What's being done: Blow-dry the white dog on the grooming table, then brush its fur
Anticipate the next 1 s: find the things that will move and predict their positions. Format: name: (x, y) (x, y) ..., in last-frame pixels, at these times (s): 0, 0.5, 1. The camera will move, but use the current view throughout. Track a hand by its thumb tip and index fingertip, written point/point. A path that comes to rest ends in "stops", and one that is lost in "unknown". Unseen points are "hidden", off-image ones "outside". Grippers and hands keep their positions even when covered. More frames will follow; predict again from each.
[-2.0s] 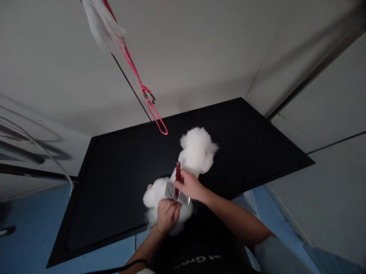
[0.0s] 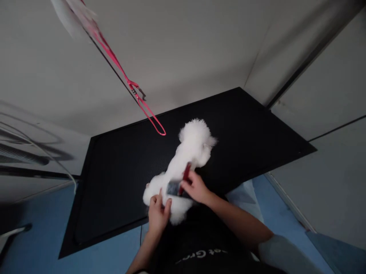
red-handled slicker brush: (182, 185) (187, 165) (195, 177)
left hand: (168, 199)/(163, 189) (174, 208)/(179, 203) (181, 218)/(184, 214)

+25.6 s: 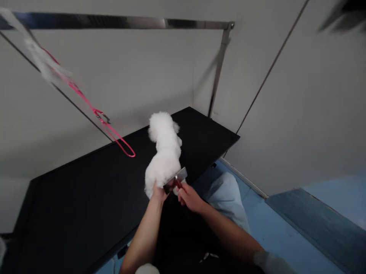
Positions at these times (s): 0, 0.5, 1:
red-handled slicker brush: (177, 183) (161, 209) (160, 161)
fluffy white dog: (165, 155) (155, 158) (143, 150)
left hand: (161, 172)/(172, 176) (149, 179)/(149, 180) (137, 167)/(144, 165)
right hand: (177, 198)/(178, 202) (159, 204)/(164, 209) (159, 173)/(160, 180)

